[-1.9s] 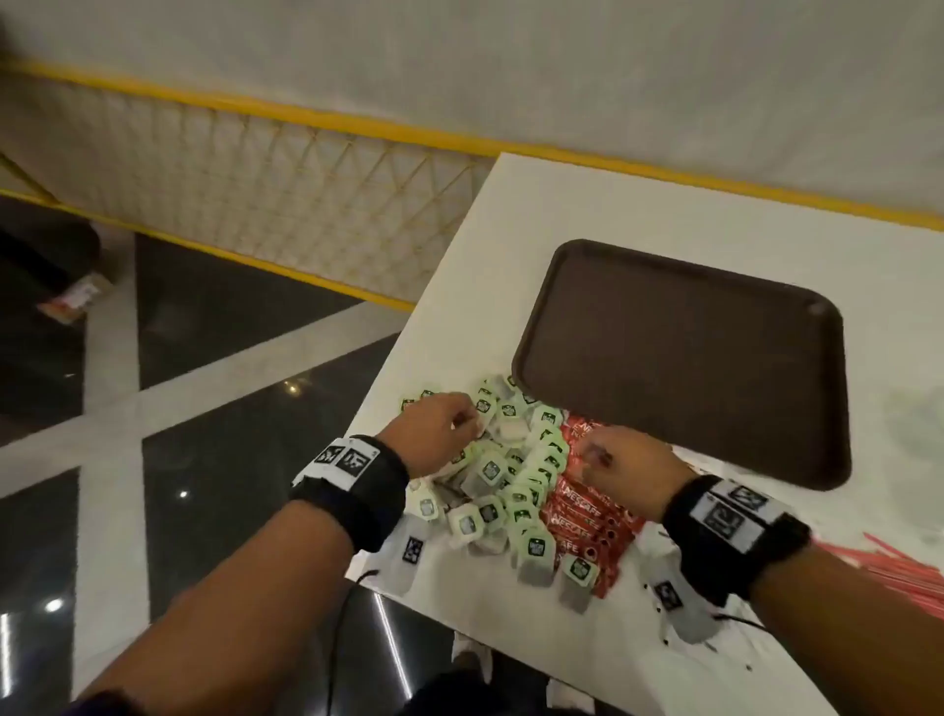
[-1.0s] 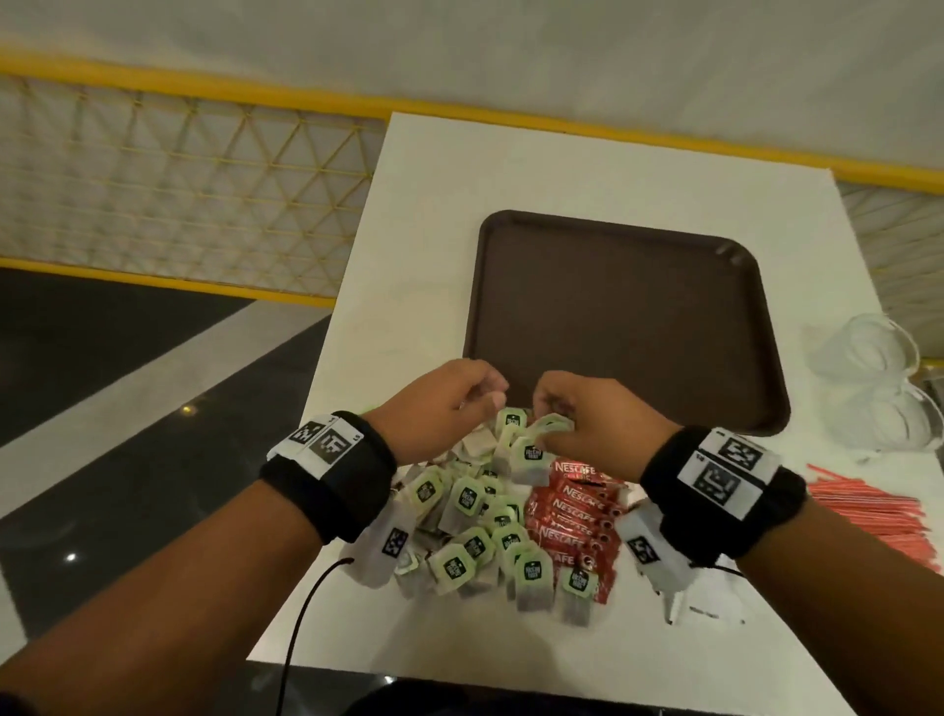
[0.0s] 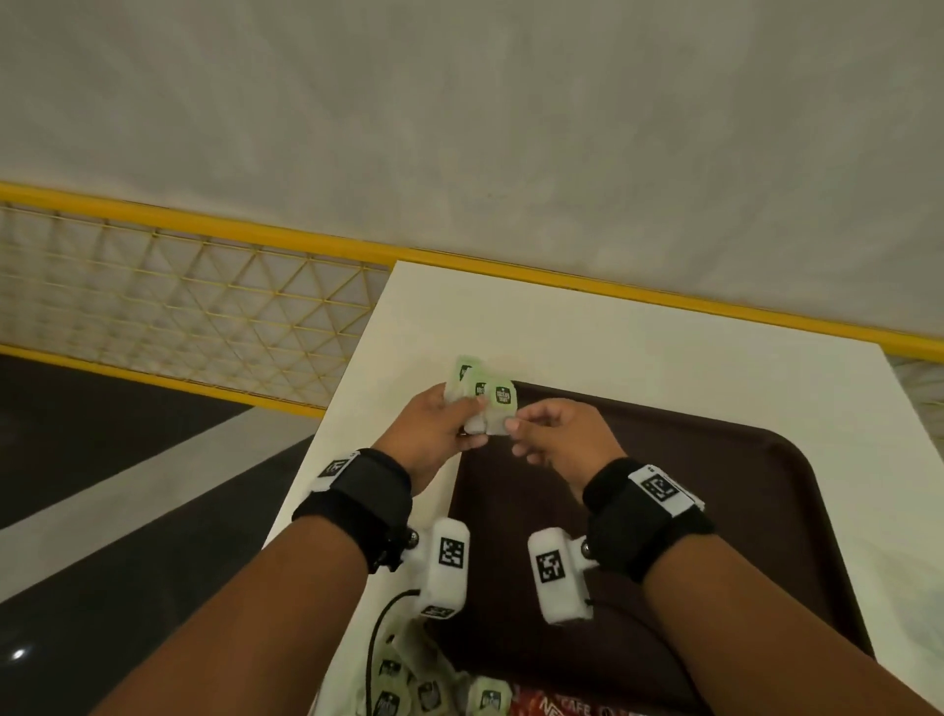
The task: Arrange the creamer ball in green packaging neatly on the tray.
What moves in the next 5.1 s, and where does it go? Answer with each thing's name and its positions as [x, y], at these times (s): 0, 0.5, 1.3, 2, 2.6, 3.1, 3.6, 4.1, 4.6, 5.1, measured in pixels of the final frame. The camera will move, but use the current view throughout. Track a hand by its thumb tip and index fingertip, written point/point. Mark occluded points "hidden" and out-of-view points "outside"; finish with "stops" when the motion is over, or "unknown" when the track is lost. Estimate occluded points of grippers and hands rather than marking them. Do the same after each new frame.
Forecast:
green-tagged sachet: [479, 399] [453, 407] [499, 417] hidden hidden hidden hidden hidden hidden hidden
green-tagged sachet: hidden hidden [448, 411] [487, 415] [495, 421] hidden hidden hidden hidden hidden
green-tagged sachet: [463, 375] [430, 387] [430, 394] [455, 409] [464, 420] [492, 435] [493, 446] stops
green-tagged sachet: hidden hidden hidden hidden hidden hidden hidden hidden [387, 687] [460, 511]
left hand: [485, 398]/[493, 394] [447, 406]/[452, 398] [446, 415]/[456, 408] [458, 418]/[472, 418] [462, 426]/[456, 431] [436, 428]/[439, 425] [401, 593]/[391, 599] [389, 709]/[344, 706] [414, 666]/[370, 668] [476, 498]/[477, 490]
right hand: [507, 424]/[512, 422] [505, 412]/[513, 420] [501, 425]/[511, 427] [498, 427]/[498, 428] [501, 411]/[503, 429] [497, 443]/[504, 447] [478, 657]/[489, 638] outside [450, 710]/[460, 700] [462, 525]/[474, 525]

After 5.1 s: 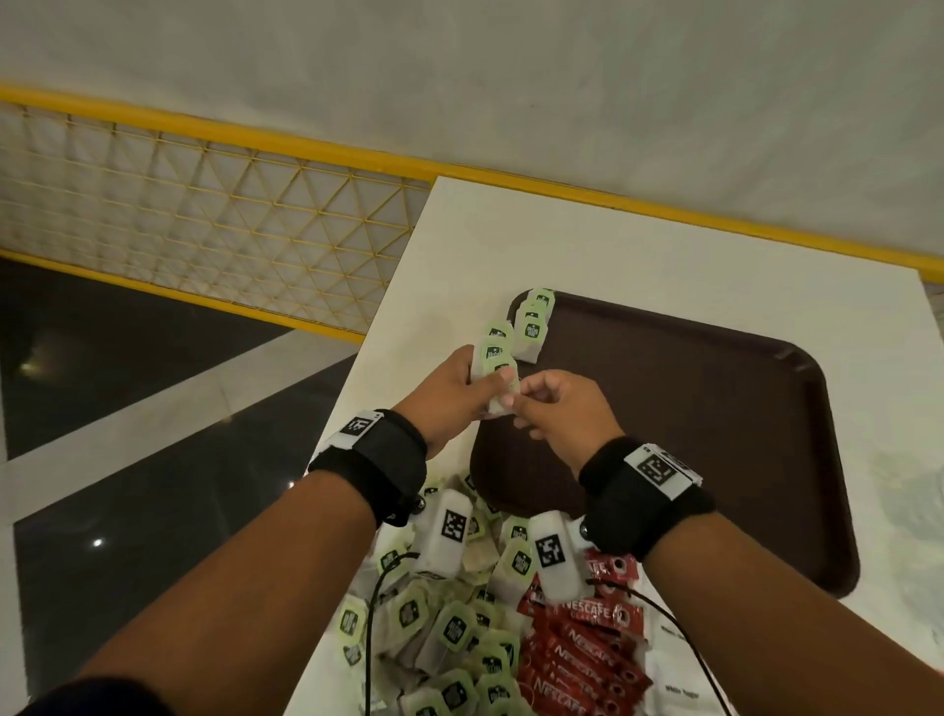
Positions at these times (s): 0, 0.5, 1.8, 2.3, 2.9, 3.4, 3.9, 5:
green-tagged sachet: [501, 384] [528, 347] hidden hidden hidden hidden hidden hidden
green-tagged sachet: [494, 353] [470, 336] [522, 359] hidden hidden hidden hidden hidden
green-tagged sachet: hidden [468, 307] [479, 340] [513, 358] hidden hidden hidden hidden
green-tagged sachet: hidden hidden hidden [481, 372] [488, 372] [515, 380] [520, 366] hidden
green-tagged sachet: hidden hidden hidden hidden hidden [470, 372] [496, 382] [513, 391]
left hand: [517, 371]/[517, 369] [470, 332]/[479, 335] [478, 347]/[488, 351] [489, 369]/[494, 363] [481, 365]/[483, 357] [470, 365]/[462, 359] [496, 374]/[486, 368] [443, 508]/[416, 471]
right hand: [504, 394]/[513, 397] [530, 358]/[535, 361] [528, 359]/[537, 368] [528, 360]/[526, 358] [508, 363]/[508, 369] [524, 382]/[527, 382] [503, 385]/[505, 388] [484, 536]/[509, 543]

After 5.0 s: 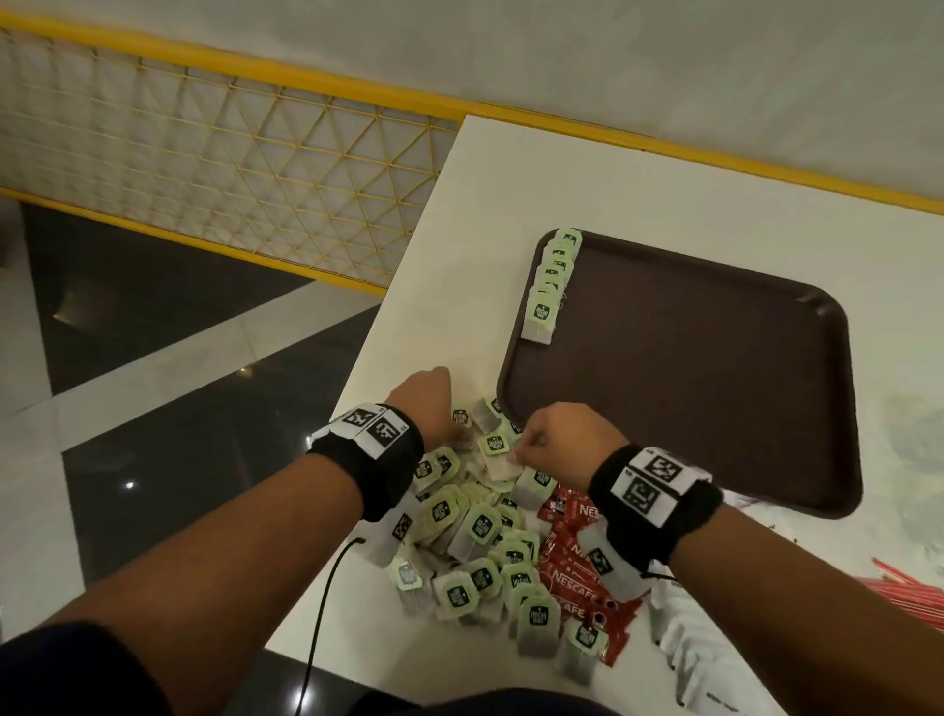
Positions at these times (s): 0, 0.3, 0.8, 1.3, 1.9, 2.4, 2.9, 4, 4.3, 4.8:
green-tagged sachet: [499, 450] [496, 446] [505, 426] [538, 326] [542, 317] hidden hidden hidden hidden hidden
green-tagged sachet: [462, 422] [461, 423] [459, 427] [466, 367] [520, 339] [536, 341] stops
green-tagged sachet: hidden hidden hidden hidden hidden hidden hidden [525, 446] [523, 413] [528, 368]
green-tagged sachet: hidden hidden hidden hidden hidden hidden hidden [485, 391] [509, 370] [492, 336]
left hand: [469, 430]/[444, 396] [467, 438]/[442, 405] [457, 436]/[449, 409] [462, 362]/[456, 345] [511, 334]/[510, 314] [491, 333]/[491, 329] [488, 416]/[481, 390] [477, 390]/[477, 386] [517, 399]/[513, 393] [516, 362]/[510, 338]
right hand: [509, 452]/[532, 460] [499, 459]/[518, 456] [513, 441]/[526, 436] [541, 342]/[550, 338] [536, 339]/[541, 343] [538, 352]/[549, 352] [537, 386]/[547, 384] [534, 447]/[535, 440] [527, 409]/[512, 397] [531, 363]/[545, 361]

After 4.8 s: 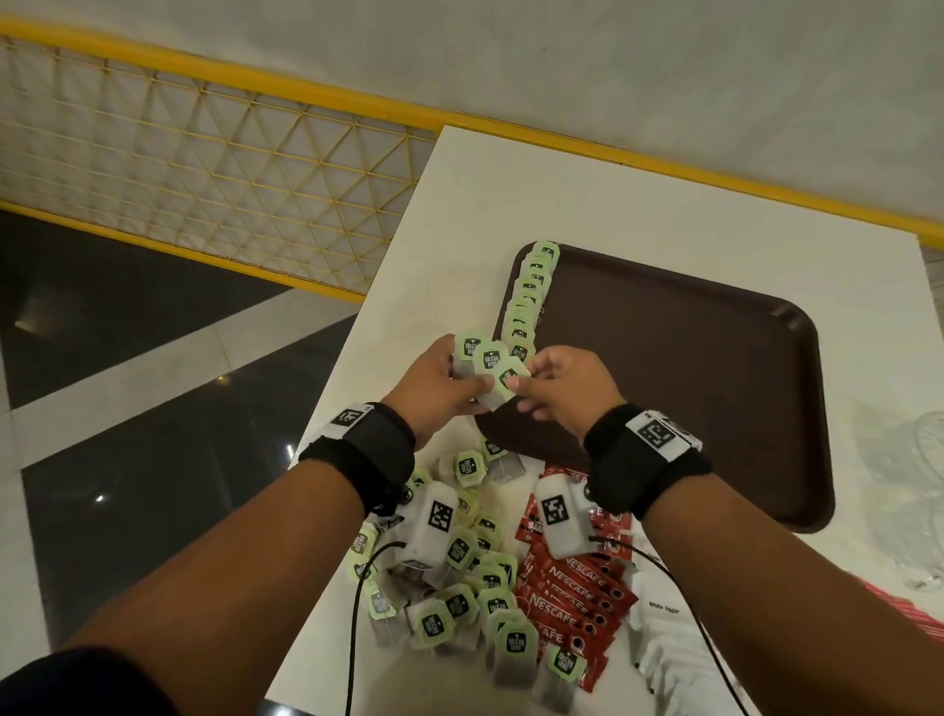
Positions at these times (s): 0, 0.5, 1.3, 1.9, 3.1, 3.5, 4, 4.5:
green-tagged sachet: [491, 362] [471, 359] [507, 376] [510, 381] hidden hidden hidden hidden
green-tagged sachet: [469, 351] [449, 345] [470, 358] [478, 378] [508, 392] stops
green-tagged sachet: hidden hidden hidden hidden [495, 466] [495, 466] [494, 474] [506, 445]
green-tagged sachet: hidden hidden hidden hidden [467, 466] [455, 467] [464, 458] [465, 411]
left hand: [493, 378]/[487, 353] [467, 361]/[462, 349] [471, 353]/[473, 354] [473, 375]/[460, 375] [459, 472]/[456, 445] [445, 471]/[441, 455] [458, 460]/[452, 448] [464, 407]/[453, 408]
right hand: [508, 379]/[523, 376] [519, 363]/[527, 356] [513, 382]/[518, 377] [517, 379]/[532, 386] [512, 464]/[513, 473] [508, 478]/[507, 489] [509, 465]/[493, 446] [506, 452]/[518, 442]

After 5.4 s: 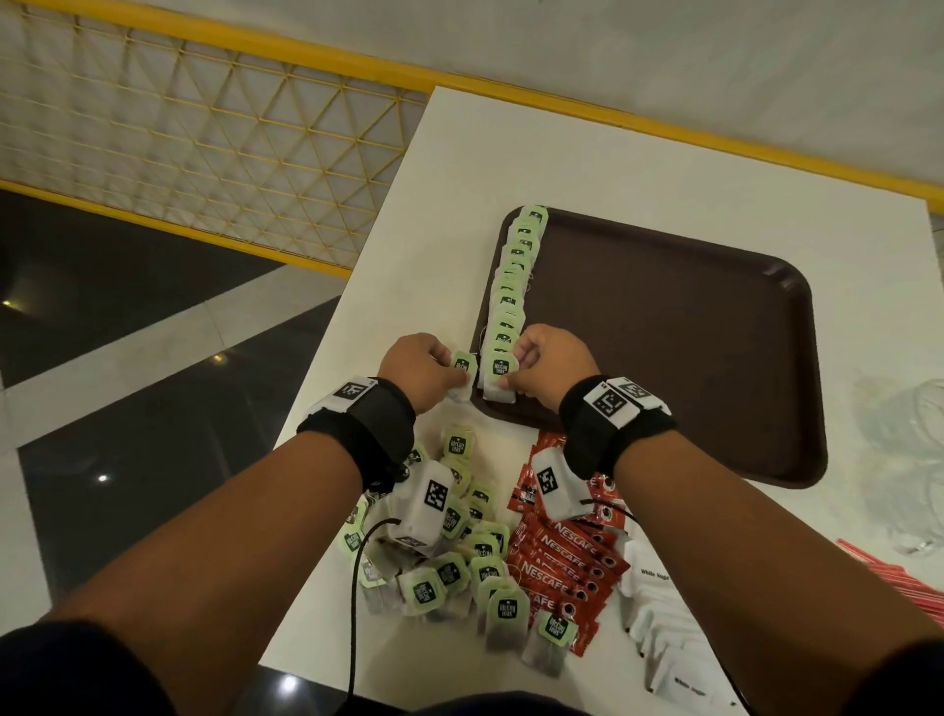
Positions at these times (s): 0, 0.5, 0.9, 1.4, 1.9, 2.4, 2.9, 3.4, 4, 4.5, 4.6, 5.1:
green-tagged sachet: [462, 373] [470, 334] [545, 258] [556, 233] stops
green-tagged sachet: hidden hidden hidden hidden hidden hidden hidden [463, 484] [525, 379] [542, 282] [540, 271] [555, 233]
green-tagged sachet: hidden hidden hidden hidden hidden hidden hidden hidden hidden hidden [511, 277] [496, 252]
bunch of green-tagged sachets: hidden hidden hidden hidden hidden [408, 463] [403, 464] [415, 442] [496, 373] [507, 277] [502, 266] [486, 241]
left hand: [468, 376]/[450, 368] [471, 330]/[461, 327] [487, 281]/[468, 272] [481, 312]/[480, 309] [449, 302]/[446, 308] [391, 454]/[410, 423] [393, 468]/[402, 445] [430, 434]/[417, 435] [497, 313]/[520, 329] [523, 291]/[514, 261] [523, 276]/[510, 254] [504, 235]/[493, 237]
right hand: [498, 385]/[514, 362] [507, 329]/[515, 336] [555, 269]/[558, 269] [563, 237]/[563, 245] [540, 259]/[548, 274] [447, 520]/[470, 459] [432, 519]/[459, 482] [473, 489]/[480, 479] [519, 370]/[526, 356] [545, 283]/[553, 285] [542, 284]/[545, 286] [559, 241]/[563, 245]

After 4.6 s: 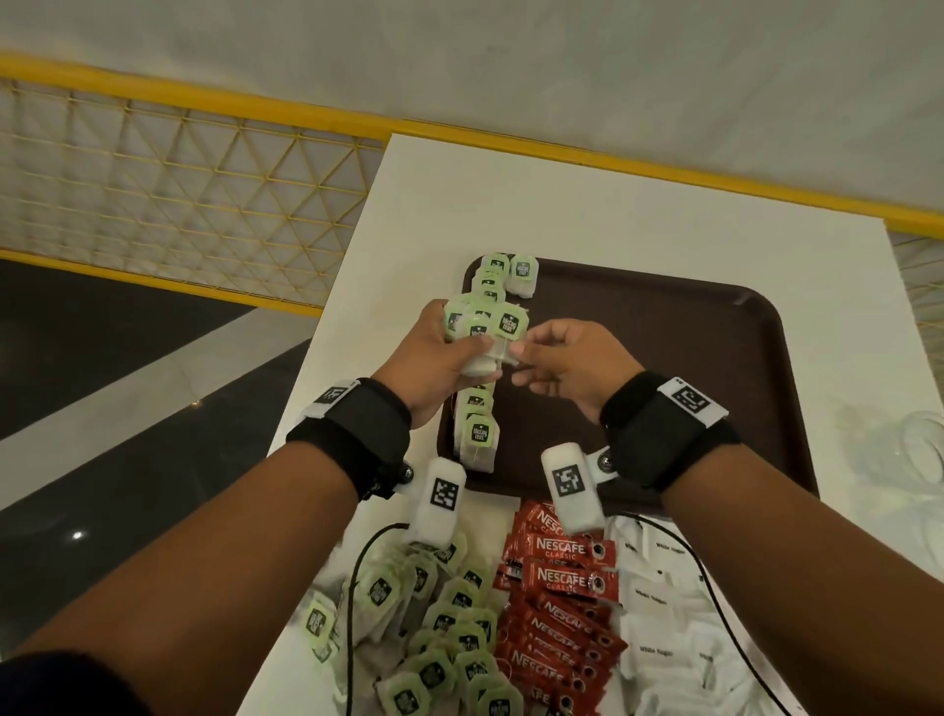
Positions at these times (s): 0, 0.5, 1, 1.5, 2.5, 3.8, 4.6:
green-tagged sachet: [507, 331] [522, 281] hidden hidden hidden hidden hidden
green-tagged sachet: [478, 338] [461, 310] [479, 291] [524, 297] hidden hidden hidden
green-tagged sachet: hidden hidden hidden [469, 294] [480, 303] [515, 304] hidden
green-tagged sachet: hidden hidden hidden hidden hidden [465, 318] [518, 323]
bunch of green-tagged sachets: [468, 328] [450, 300] [449, 283] [450, 288] [458, 297] [441, 305] [438, 304]
left hand: [489, 338]/[476, 313] [467, 294]/[457, 293] [491, 284]/[461, 270] [469, 292]/[461, 285] [484, 303]/[471, 294] [457, 318]/[464, 305] [456, 312]/[450, 307]
right hand: [510, 346]/[514, 345] [526, 289]/[531, 293] [482, 294]/[490, 304] [530, 307]/[535, 307] [491, 306]/[500, 305] [520, 302]/[533, 315] [524, 325]/[531, 325]

